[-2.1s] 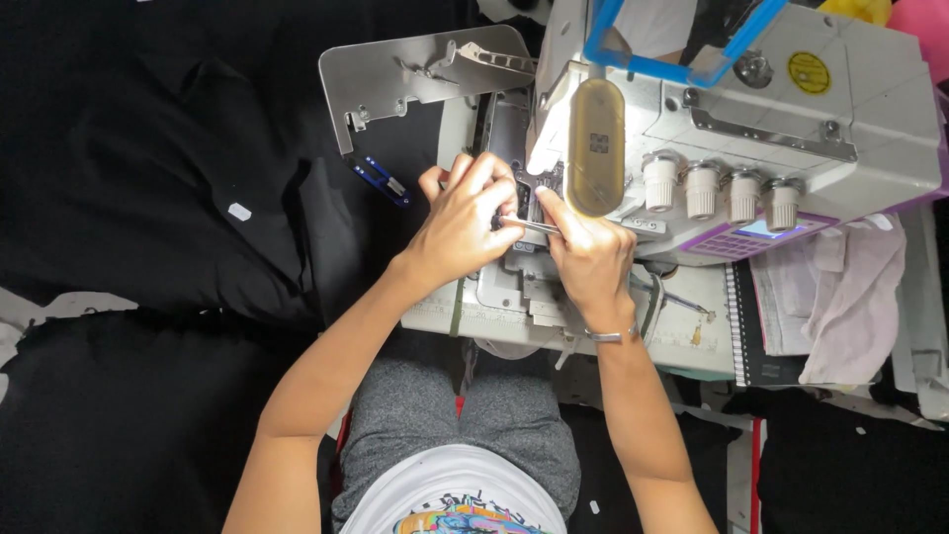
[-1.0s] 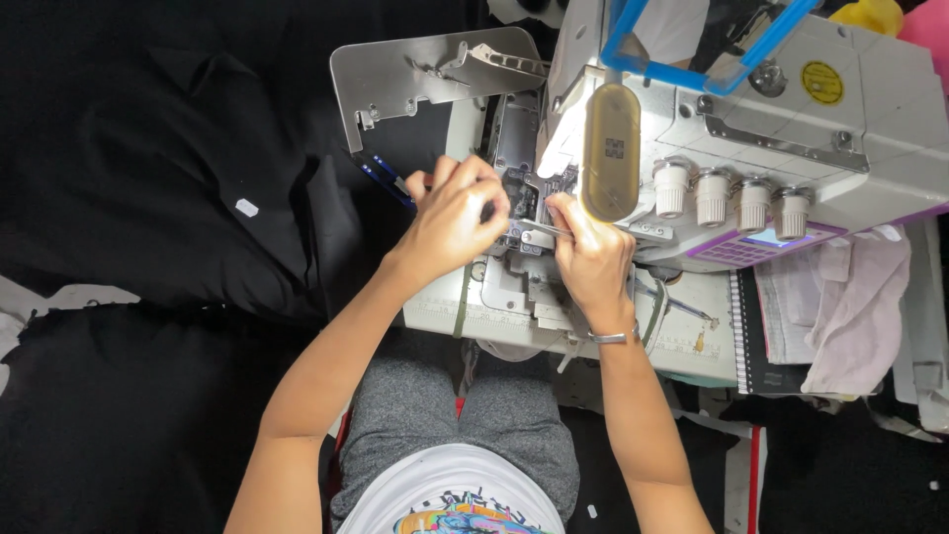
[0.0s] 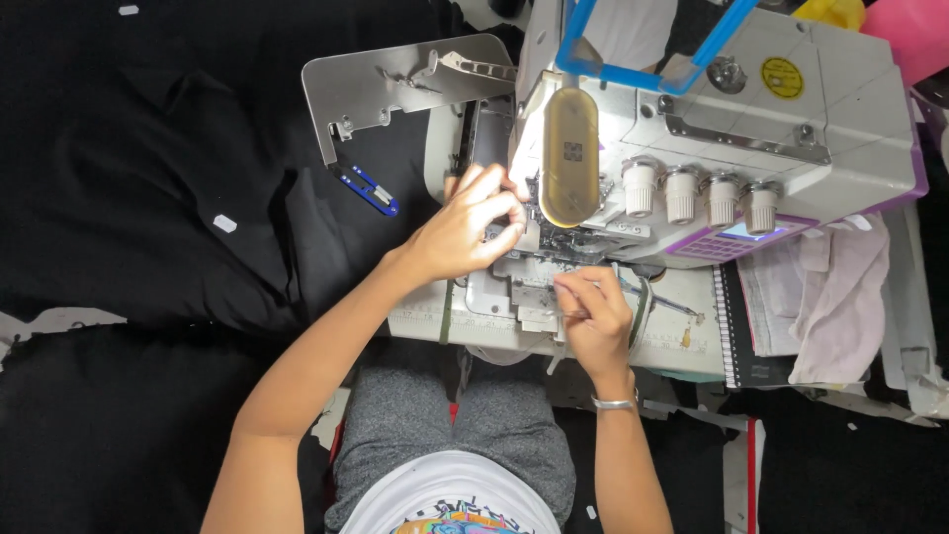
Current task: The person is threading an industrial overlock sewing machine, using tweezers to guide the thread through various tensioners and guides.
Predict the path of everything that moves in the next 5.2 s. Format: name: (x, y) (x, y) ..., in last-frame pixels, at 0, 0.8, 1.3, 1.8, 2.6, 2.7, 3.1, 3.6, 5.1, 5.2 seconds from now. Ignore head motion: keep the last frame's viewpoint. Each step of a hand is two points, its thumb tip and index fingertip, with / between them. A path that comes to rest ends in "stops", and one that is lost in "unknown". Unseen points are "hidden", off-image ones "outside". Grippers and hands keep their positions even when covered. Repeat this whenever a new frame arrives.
metal tweezers: (571, 294) (563, 280) (535, 279) (589, 304) (605, 345) (601, 343) (583, 335) (684, 337) (735, 422) (719, 418)
thin black sewing thread: (534, 237) (524, 292) (354, 354) (414, 327) (505, 286) (516, 281) (526, 312) hidden hidden hidden
left hand: (523, 234)/(510, 228) (515, 305)/(519, 310) (328, 350)/(339, 368) (340, 75)/(350, 67) (501, 207)/(507, 211) (462, 196)/(470, 205) (212, 39)/(212, 55) (529, 254)/(532, 255) (714, 459)/(713, 456) (733, 530)/outside
right hand: (560, 278)/(555, 276) (551, 274)/(552, 271) (533, 277)/(533, 266) (571, 301)/(575, 288) (569, 337)/(566, 334) (571, 336)/(565, 333) (552, 333)/(546, 329) (670, 322)/(657, 324) (633, 390)/(633, 387) (615, 377)/(618, 373)

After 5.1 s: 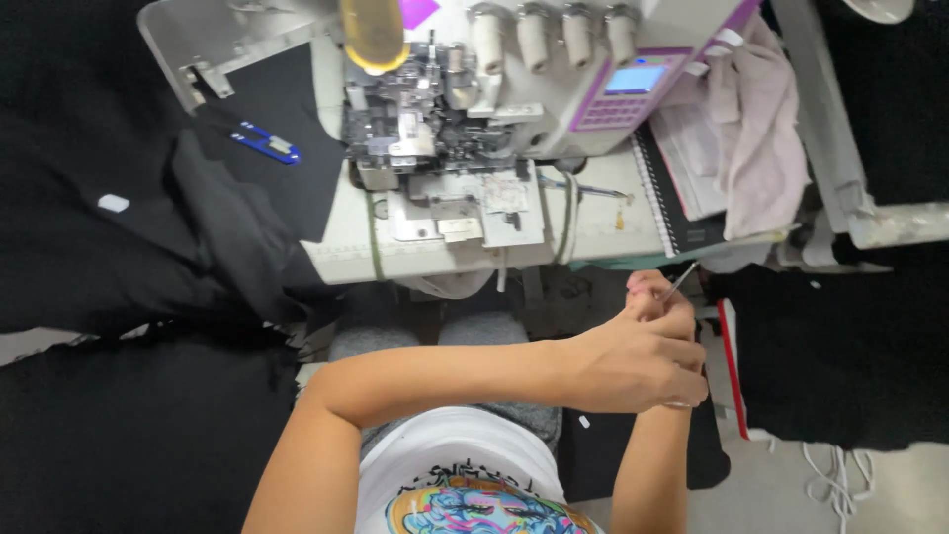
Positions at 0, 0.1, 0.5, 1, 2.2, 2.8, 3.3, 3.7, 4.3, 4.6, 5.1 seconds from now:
metal tweezers: (672, 289) (656, 288) (593, 285) (511, 281) (523, 277) (528, 289) (532, 287) (525, 293) (515, 274) (499, 286) (507, 279)
thin black sewing thread: hidden hidden hidden (443, 273) (462, 286) (450, 287) (457, 290) (454, 289) (439, 275) (444, 275) (447, 285)
left hand: (649, 323)/(648, 319) (664, 375)/(662, 394) (479, 301)/(488, 292) (435, 254)/(405, 260) (451, 286)/(450, 257) (441, 276)/(435, 286) (447, 287)/(439, 274) (443, 285)/(447, 285) (434, 273)/(415, 285) (435, 256)/(426, 276) (438, 283)/(442, 278)
right hand: (574, 286)/(573, 282) (555, 278)/(556, 273) (488, 306)/(459, 273) (454, 273)/(451, 270) (471, 278)/(470, 293) (459, 288)/(459, 288) (463, 288)/(460, 291) (459, 296)/(457, 299) (454, 294)/(459, 272) (450, 287)/(455, 286) (455, 288)/(457, 289)

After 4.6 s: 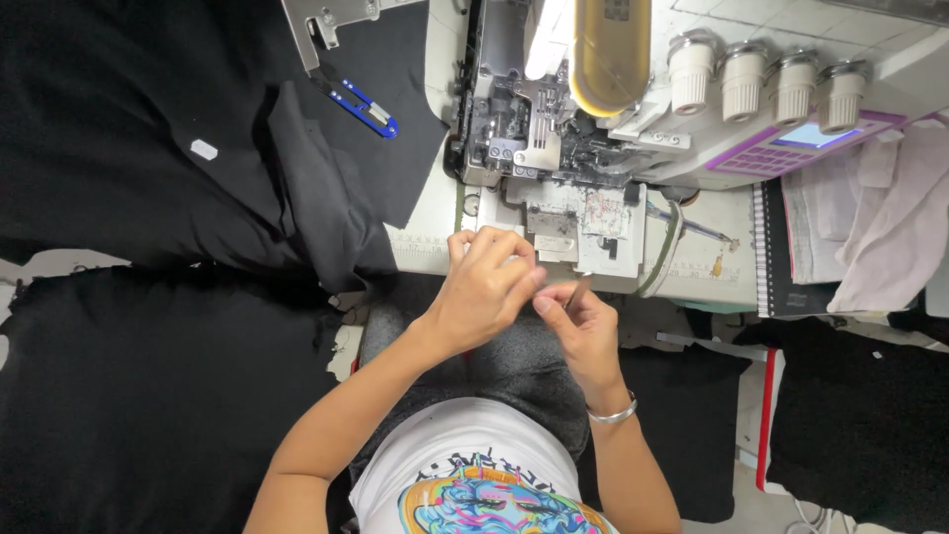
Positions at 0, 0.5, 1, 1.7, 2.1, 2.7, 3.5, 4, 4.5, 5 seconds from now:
metal tweezers: (575, 298) (585, 293) (366, 148) (327, 117) stops
thin black sewing thread: (538, 288) (541, 300) (543, 289) (546, 272) (550, 267) (536, 255) (496, 207) (489, 203) stops
left hand: (542, 271)/(523, 287) (538, 301)/(544, 297) (499, 307)/(499, 295) (546, 264)/(525, 285) (553, 256)/(533, 282) (538, 242)/(525, 269) (452, 200)/(441, 213) stops
right hand: (538, 299)/(541, 297) (543, 301)/(544, 302) (364, 187)/(345, 137) (542, 278)/(546, 262) (544, 275)/(549, 267) (530, 262)/(538, 251) (578, 137)/(580, 136) (585, 137)/(587, 136) (583, 141)/(584, 137) (582, 129)/(583, 125)

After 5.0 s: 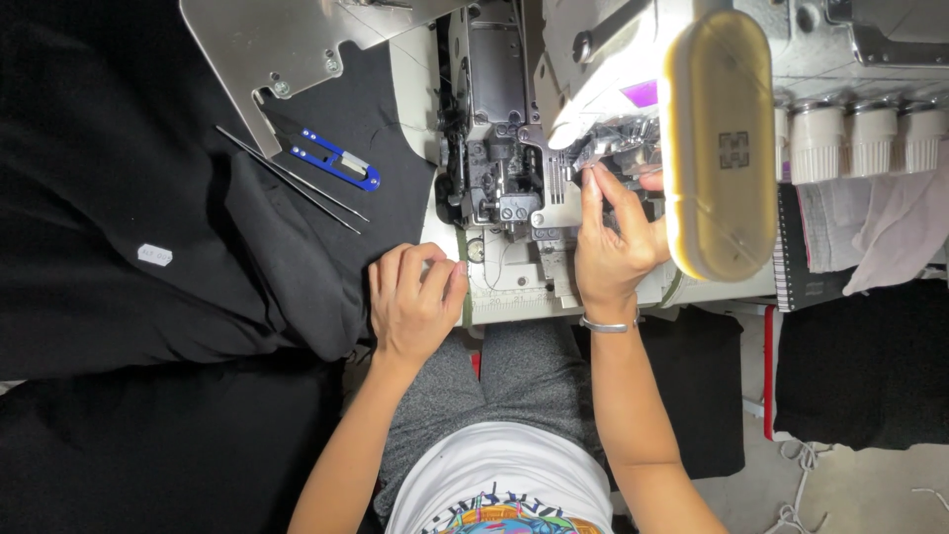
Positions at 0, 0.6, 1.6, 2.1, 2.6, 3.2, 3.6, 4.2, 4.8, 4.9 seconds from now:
thin black sewing thread: (501, 264) (504, 264) (571, 320) (528, 302) (598, 186) (594, 174) (585, 231) (570, 325) (553, 327) (551, 323)
left hand: (458, 260)/(448, 273) (457, 261)/(450, 274) (568, 314)/(565, 312) (477, 272)/(465, 314) (435, 275)/(417, 302) (440, 269)/(423, 295) (453, 281)/(444, 279) (573, 330)/(562, 325) (549, 312)/(530, 345) (551, 311)/(529, 345)
right hand: (597, 166)/(600, 164) (596, 171)/(600, 171) (571, 315)/(579, 313) (584, 282)/(589, 285) (603, 184)/(607, 187) (596, 176)/(600, 180) (608, 217)/(612, 221) (573, 324)/(569, 327) (549, 326)/(553, 317) (551, 320)/(554, 319)

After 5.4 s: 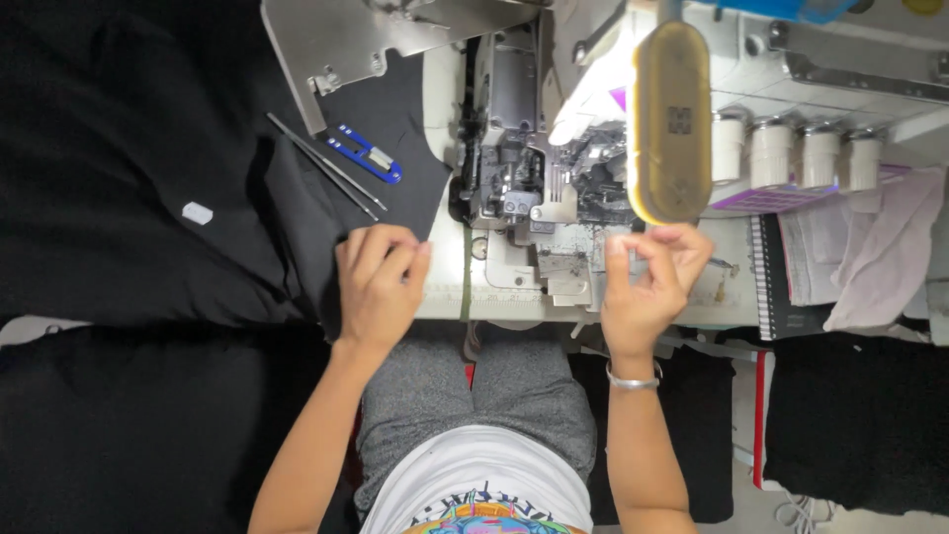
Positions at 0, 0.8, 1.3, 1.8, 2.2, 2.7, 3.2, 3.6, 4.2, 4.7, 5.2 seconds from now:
thin black sewing thread: (609, 236) (589, 183) (588, 180) (589, 178) (590, 181) (570, 297) (537, 306) (541, 310) (530, 305) (529, 307) hidden
left hand: (430, 243)/(416, 272) (420, 234)/(406, 266) (419, 234)/(407, 266) (420, 236)/(408, 266) (422, 238)/(410, 263) (563, 317)/(565, 278) (535, 293)/(523, 316) (531, 309)/(526, 292) (527, 300)/(528, 309) (524, 301)/(517, 315) (514, 305)/(516, 310)
right hand: (611, 234)/(613, 238) (594, 182)/(597, 186) (595, 180)/(598, 186) (598, 180)/(601, 184) (598, 185)/(600, 187) (568, 298)/(567, 307) (537, 311)/(537, 306) (547, 306)/(544, 308) (528, 312)/(531, 300) (531, 312)/(533, 302) (540, 316)/(542, 311)

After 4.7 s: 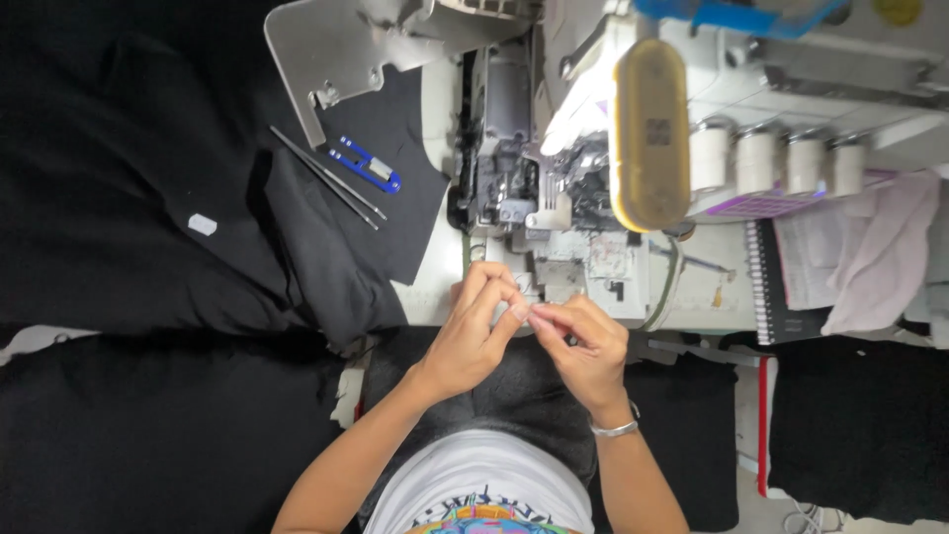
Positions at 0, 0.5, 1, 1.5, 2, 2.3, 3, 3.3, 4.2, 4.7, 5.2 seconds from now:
thin black sewing thread: (528, 310) hidden hidden hidden hidden (581, 197) (587, 191) (588, 185) (592, 196) (583, 185) (580, 182)
left hand: (523, 304)/(517, 318) (514, 308)/(517, 313) (515, 306)/(508, 320) (497, 296)/(490, 317) (440, 253)/(424, 276) (446, 248)/(428, 267) stops
right hand: (530, 314)/(532, 305) (539, 319)/(541, 313) (545, 329)/(546, 321) (555, 324)/(556, 321) (620, 212)/(636, 221) (583, 202)/(585, 203) (595, 192)/(600, 198) (594, 185)/(598, 191) (599, 199)/(601, 199) (589, 185)/(593, 196) (589, 187)/(590, 194)

